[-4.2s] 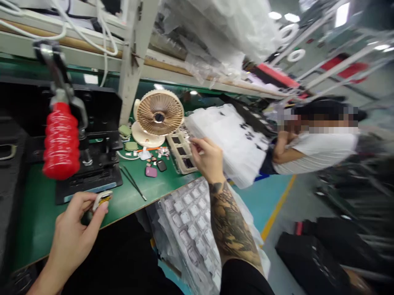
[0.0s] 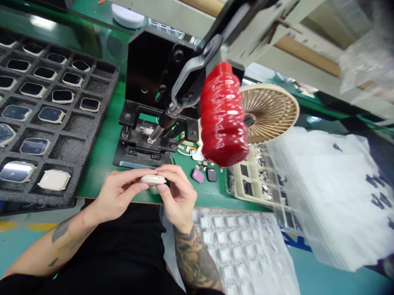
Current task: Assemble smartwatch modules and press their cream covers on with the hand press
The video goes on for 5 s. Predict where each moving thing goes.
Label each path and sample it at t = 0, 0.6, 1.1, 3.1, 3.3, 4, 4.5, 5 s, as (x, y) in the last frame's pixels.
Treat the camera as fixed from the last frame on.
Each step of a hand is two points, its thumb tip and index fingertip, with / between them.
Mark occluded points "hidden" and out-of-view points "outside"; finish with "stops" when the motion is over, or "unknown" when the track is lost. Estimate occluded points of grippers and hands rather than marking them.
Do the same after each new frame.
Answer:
press lever with red handle: (223, 115) (223, 115) (223, 115) hidden (222, 109) (231, 114) stops
black tweezers: (178, 179) (178, 179) (178, 179) (178, 179) (178, 179) (178, 179) (174, 193) (172, 178)
smartwatch module: (153, 181) (148, 172) (142, 175) hidden hidden hidden hidden hidden
smartwatch module: (90, 104) (90, 104) (90, 104) (90, 104) (90, 104) (93, 152) (141, 171) (141, 175)
left hand: (148, 182)/(157, 172) (151, 181)/(146, 164) (146, 183)/(145, 169) (51, 136)/(64, 126) (78, 107)/(86, 108) (92, 142)/(86, 113) (144, 174)/(146, 159) (143, 178)/(147, 162)
right hand: (158, 182)/(156, 175) (190, 178)/(215, 99) (214, 168)/(201, 142) unknown

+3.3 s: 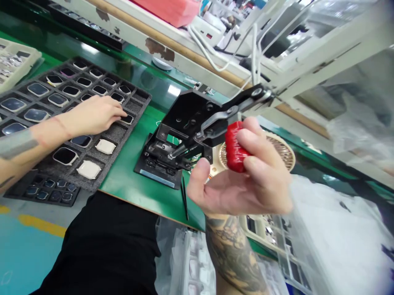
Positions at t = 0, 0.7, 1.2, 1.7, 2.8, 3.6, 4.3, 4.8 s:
press lever with red handle: (237, 146) (243, 151) stops
black tweezers: (185, 198) (185, 198) (186, 206) (184, 193) outside (190, 200) stops
smartwatch module: (126, 119) (133, 155) (157, 182) (157, 184) (165, 188) (158, 189) (165, 186) (164, 193)
left hand: (120, 119)/(123, 120) (136, 148)/(134, 126) (160, 185)/(163, 173) (159, 188)/(164, 175) (167, 191)/(165, 184) (159, 195)/(159, 183) (164, 191)/(162, 185) (168, 197)/(166, 200)
right hand: (203, 160)/(235, 152) (193, 204)/(185, 195) (174, 196)/(178, 191) (178, 192)/(176, 188) (329, 255)/(330, 252) (285, 234)/(267, 221) (282, 229)/(275, 226) (170, 192)/(173, 193)

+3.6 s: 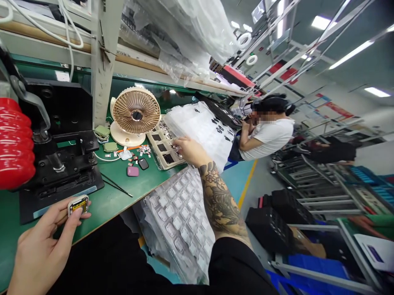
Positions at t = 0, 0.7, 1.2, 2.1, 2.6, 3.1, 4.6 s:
smartwatch module: (78, 206) (81, 198) (79, 209) hidden hidden (69, 200) (78, 201)
left hand: (81, 211)/(78, 198) (80, 205)/(78, 199) (87, 206)/(88, 210) unknown
right hand: (182, 148)/(174, 147) (178, 148)/(176, 148) (82, 203)/(80, 204) (119, 212)/(115, 201) (175, 173)/(178, 171) (182, 174)/(183, 172) (82, 200)/(77, 195)

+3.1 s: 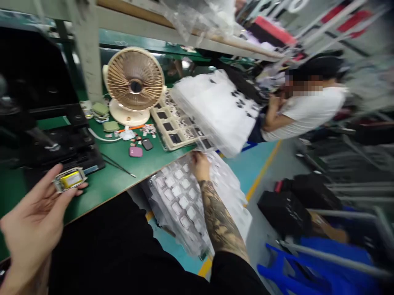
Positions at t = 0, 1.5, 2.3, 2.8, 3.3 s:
smartwatch module: (70, 179) (74, 180) (73, 187) (72, 180) (60, 199)
left hand: (78, 184)/(58, 164) (70, 186)/(71, 169) (73, 190)/(73, 183) (79, 189)/(73, 171) (67, 202)/(57, 188)
right hand: (193, 155)/(193, 154) (80, 179)/(74, 173) (75, 190)/(73, 182) unknown

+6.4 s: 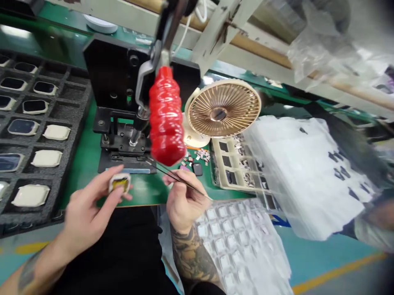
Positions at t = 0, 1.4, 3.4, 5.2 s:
black tweezers: (179, 178) (164, 179) stops
smartwatch module: (120, 184) (114, 175) hidden (144, 190)
left hand: (115, 193)/(115, 171) (126, 179)/(128, 163) unknown
right hand: (174, 182)/(173, 175) (158, 178)/(158, 174) (229, 147)/(235, 144) (150, 213)/(152, 197)

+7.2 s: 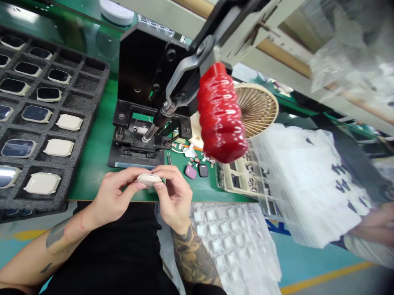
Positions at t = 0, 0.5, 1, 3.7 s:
smartwatch module: (149, 179) (145, 171) (136, 186) hidden
cream watch cover: (149, 177) (145, 170) (136, 185) hidden
left hand: (144, 181)/(152, 175) (150, 182)/(146, 163) (136, 190)/(139, 178) unknown
right hand: (155, 179)/(151, 176) (200, 174)/(199, 97) unknown

